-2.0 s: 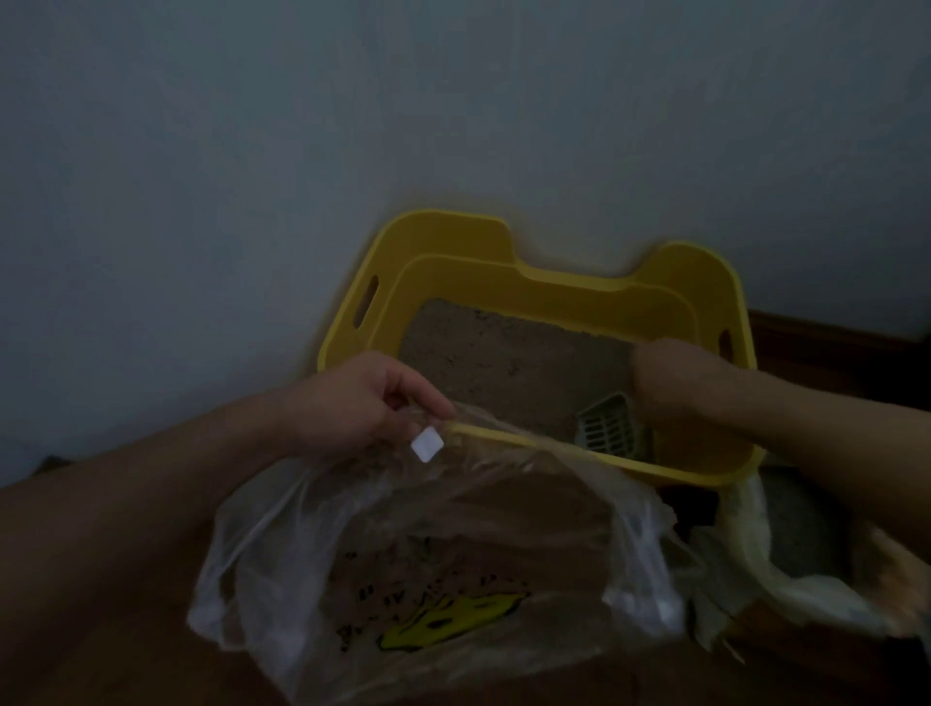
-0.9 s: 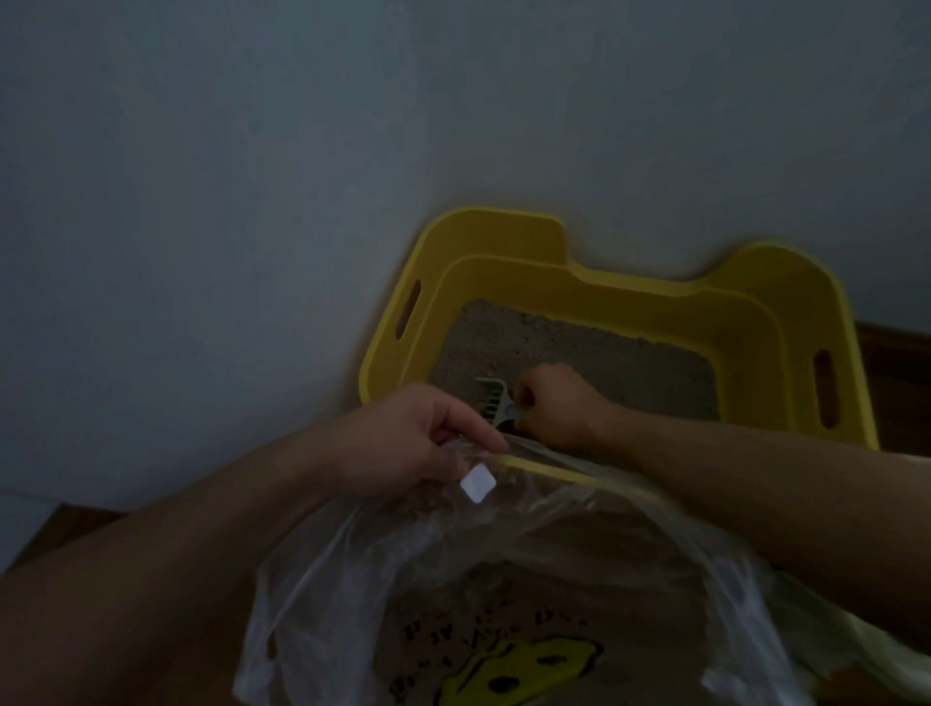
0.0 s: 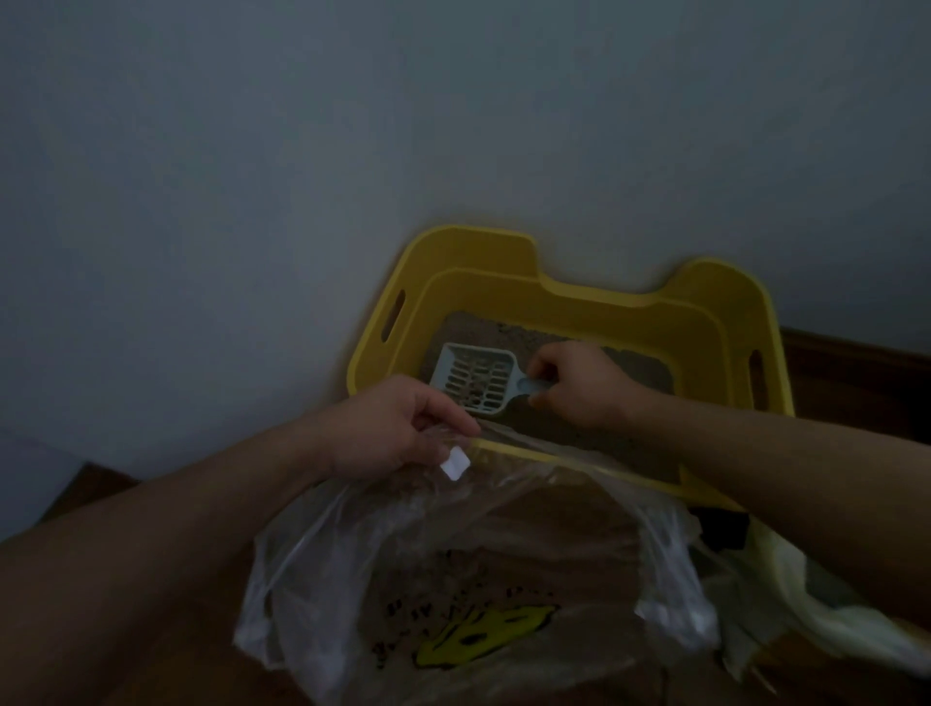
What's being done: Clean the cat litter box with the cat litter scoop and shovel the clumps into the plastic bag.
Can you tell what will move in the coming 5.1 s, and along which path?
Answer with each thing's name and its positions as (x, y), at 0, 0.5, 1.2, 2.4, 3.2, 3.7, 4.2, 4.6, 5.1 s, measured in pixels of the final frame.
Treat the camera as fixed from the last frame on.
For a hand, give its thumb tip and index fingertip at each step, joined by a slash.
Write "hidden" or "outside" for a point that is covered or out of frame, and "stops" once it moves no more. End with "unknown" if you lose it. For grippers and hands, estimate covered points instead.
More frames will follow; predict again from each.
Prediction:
light blue slotted litter scoop: (487, 380) (505, 371) (505, 372) (477, 519) (536, 362) (611, 396) (602, 382) (506, 367) (487, 357)
clear plastic bag with yellow smiley print: (473, 572) (470, 587) (473, 607) (455, 575) (460, 575) (470, 569) (473, 552) (470, 538) (474, 541)
left hand: (453, 459)/(479, 432) (457, 475)/(480, 442) (434, 506)/(482, 459) (421, 452)/(456, 421) (435, 462)/(460, 421) (451, 455)/(475, 415) (457, 443)/(481, 409) stops
right hand: (528, 394)/(531, 382) (549, 391)/(554, 378) (573, 392)/(575, 370) (551, 507)/(553, 499) (595, 387)/(608, 368) (641, 383)/(665, 391) (628, 368)/(642, 377) (531, 365)/(539, 367) (519, 360)/(519, 355)

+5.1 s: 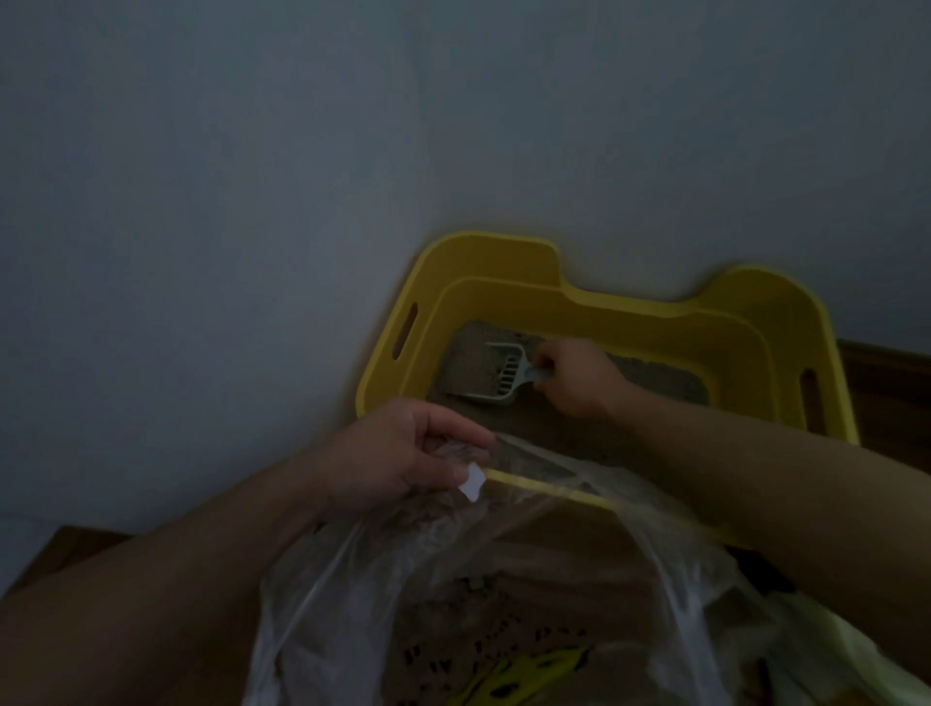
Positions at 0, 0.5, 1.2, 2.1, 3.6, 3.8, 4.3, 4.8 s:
light blue slotted litter scoop: (505, 373) (542, 362) (568, 356) (520, 534) (548, 381) (560, 357) (601, 371) (658, 381)
clear plastic bag with yellow smiley print: (495, 597) (488, 607) (485, 623) (470, 610) (477, 603) (478, 605) (490, 600) (507, 592)
left hand: (469, 479)/(500, 447) (459, 477)/(493, 444) (457, 493)/(493, 450) (440, 469)/(480, 438) (445, 484)/(481, 448) (447, 482)/(482, 444) (457, 468)/(493, 430) (483, 466)/(516, 422)
right hand: (539, 376)/(539, 370) (594, 375)/(593, 359) (630, 380)/(629, 358) (624, 526)/(603, 507) (632, 418)/(645, 443) (646, 386)/(641, 393) (647, 385)/(659, 383) (693, 365)/(719, 371)

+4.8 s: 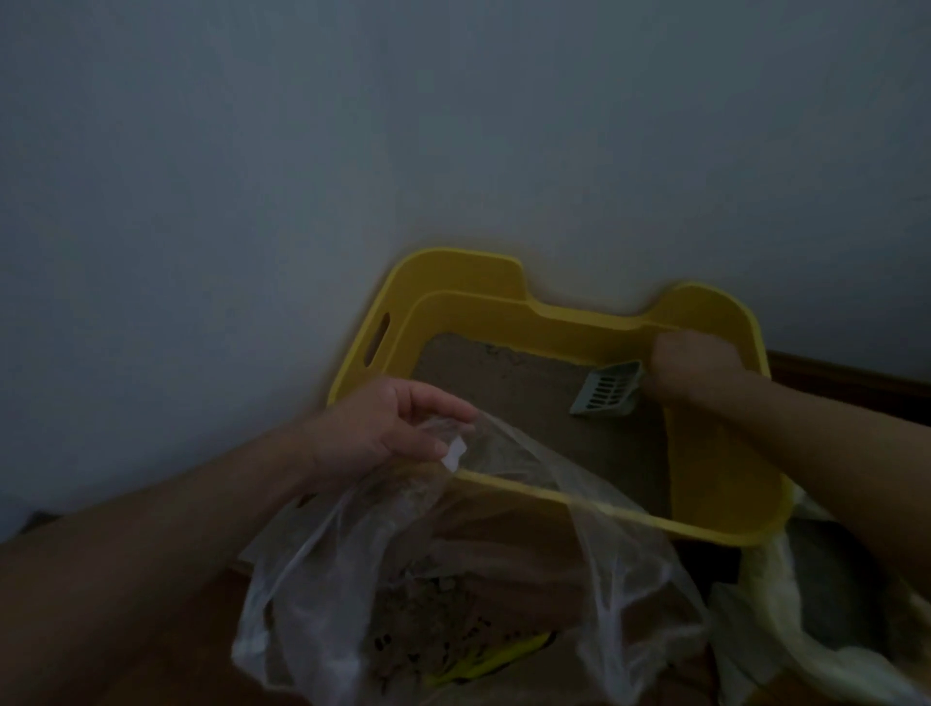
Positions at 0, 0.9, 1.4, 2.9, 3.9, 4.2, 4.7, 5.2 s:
light blue slotted litter scoop: (614, 389) (489, 359) (477, 359) (469, 355) (467, 345) (467, 341) (500, 324) (529, 332)
clear plastic bag with yellow smiley print: (465, 579) (460, 552) (470, 553) (470, 554) (473, 555) (473, 559) (468, 586) (464, 614)
left hand: (446, 463)/(477, 421) (437, 473)/(472, 436) (443, 477)/(472, 437) (438, 476)/(471, 438) (441, 472)/(473, 434) (444, 471)/(476, 431) (443, 475)/(475, 433) (442, 486)/(464, 453)
right hand: (645, 373)/(667, 379) (513, 356)/(532, 365) (502, 357)/(507, 347) (503, 356)/(511, 347) (505, 354)/(506, 340) (507, 351)/(508, 335) (547, 337)/(551, 318) (595, 353)/(592, 335)

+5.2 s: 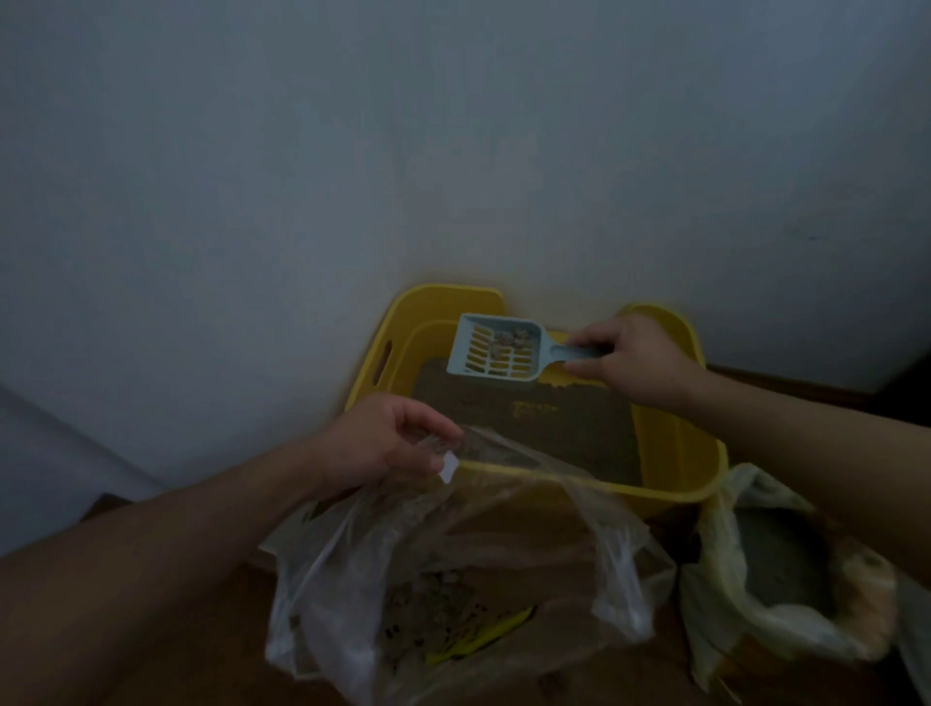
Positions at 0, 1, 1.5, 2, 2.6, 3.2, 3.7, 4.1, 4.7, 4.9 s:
light blue slotted litter scoop: (512, 349) (511, 373) (504, 367) (508, 373) (470, 474) (451, 514) (450, 511) (448, 508) (481, 386) (528, 389)
clear plastic bag with yellow smiley print: (463, 571) (469, 582) (464, 573) (464, 577) (447, 582) (449, 572) (450, 566) (447, 562) (447, 565) (447, 571)
left hand: (443, 470)/(460, 440) (439, 480)/(463, 445) (432, 475)/(458, 444) (433, 478)/(460, 444) (406, 460)/(430, 447) (416, 466)/(440, 438) (417, 464)/(439, 436) (414, 463)/(437, 434) (412, 468)/(434, 444) (409, 467)/(436, 444)
right hand: (566, 364)/(563, 350) (559, 389)/(557, 378) (549, 382)/(546, 369) (557, 386)/(554, 374) (547, 465)/(527, 441) (525, 496)/(510, 484) (527, 486)/(508, 470) (527, 481)/(510, 469) (544, 399)/(541, 383) (570, 399)/(573, 392)

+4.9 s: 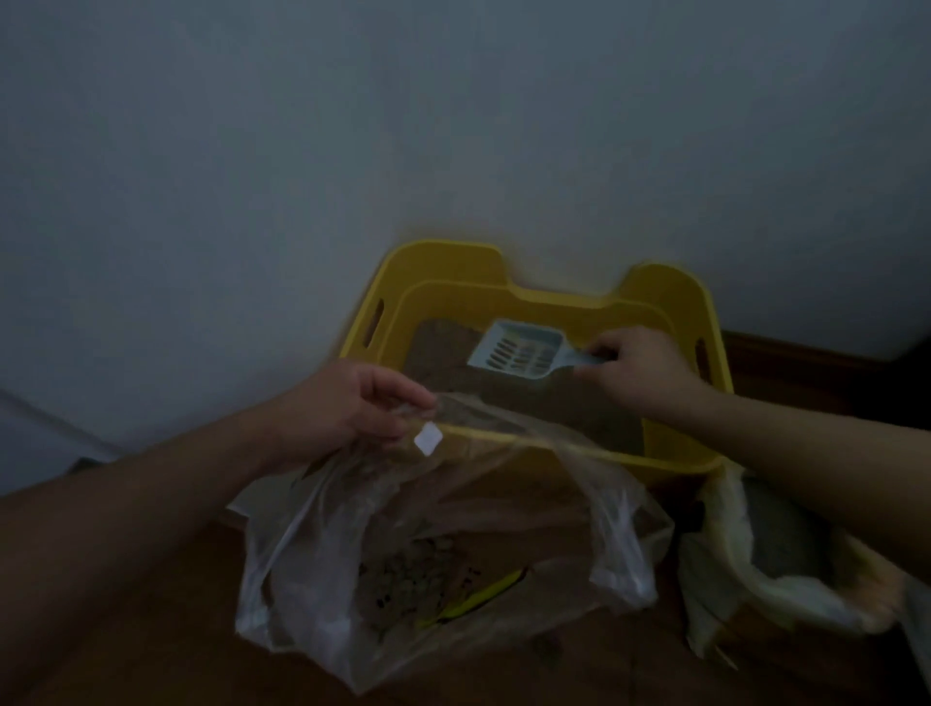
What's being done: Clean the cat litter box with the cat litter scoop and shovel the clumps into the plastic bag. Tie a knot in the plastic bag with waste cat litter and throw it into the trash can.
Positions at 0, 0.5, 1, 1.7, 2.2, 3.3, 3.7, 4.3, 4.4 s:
light blue slotted litter scoop: (531, 352) (524, 390) (493, 364) (451, 368) stops
clear plastic bag with yellow smiley print: (444, 542) (448, 536) (448, 539) (443, 535) (436, 530) (426, 486) (423, 478) stops
left hand: (403, 433)/(432, 410) (414, 430)/(438, 400) (411, 434)/(438, 405) (403, 432)/(423, 401) (397, 431)/(417, 396) (388, 464)/(414, 344) (414, 365)/(436, 350) (445, 332)/(456, 285) (437, 326)/(445, 265)
right hand: (576, 363)/(579, 356) (555, 408)/(558, 398) (534, 387)/(530, 387) (470, 368)/(473, 352) (561, 506)/(546, 412) (493, 473)/(480, 355) (473, 331)/(475, 363) (399, 451)/(379, 341) (399, 422)/(382, 342)

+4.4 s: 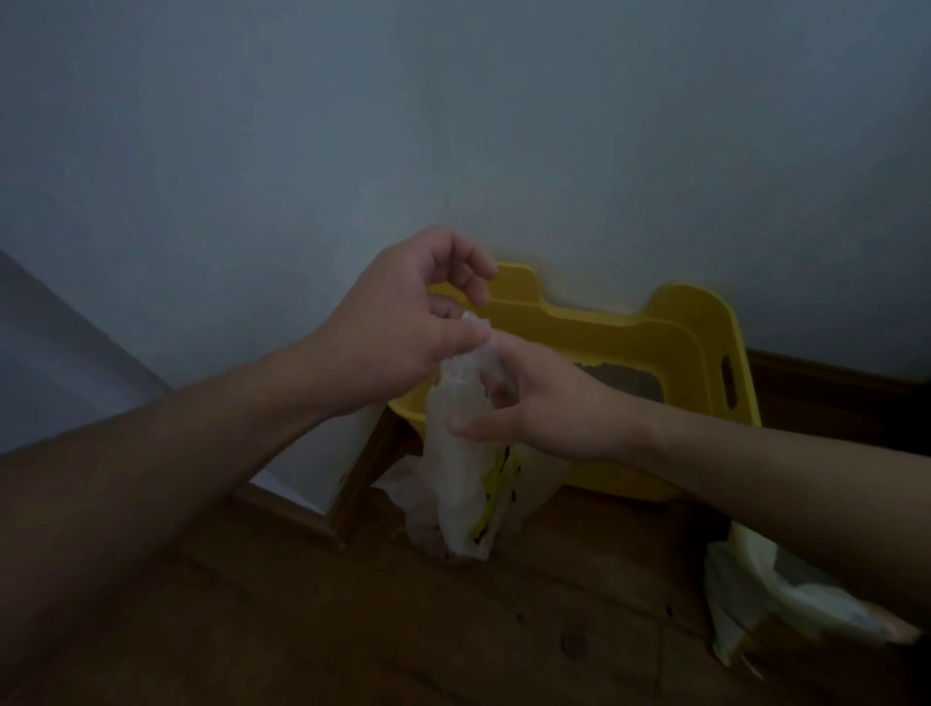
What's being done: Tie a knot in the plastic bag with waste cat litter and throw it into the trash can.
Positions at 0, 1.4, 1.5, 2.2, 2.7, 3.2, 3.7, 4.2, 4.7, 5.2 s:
clear plastic bag with yellow smiley print: (468, 459) (501, 460) (502, 464) (490, 471) (476, 481) (482, 463) (485, 454) (488, 474) (501, 455) (488, 454)
left hand: (486, 333)/(495, 283) (510, 401)/(460, 393) (503, 401)/(467, 403) (508, 389)/(461, 375) (496, 373)/(446, 371) (480, 352)/(466, 346) (394, 371)/(376, 383) (434, 341)/(430, 347) (541, 358)/(520, 309) (492, 344)/(486, 313)
right hand: (449, 414)/(436, 347) (496, 344)/(514, 375) (496, 354)/(519, 356) (521, 390)/(501, 356) (495, 409)/(514, 384) (522, 350)/(538, 362) (652, 349)/(670, 364) (615, 338)/(621, 326) (524, 318)/(524, 324) (506, 326)/(524, 354)

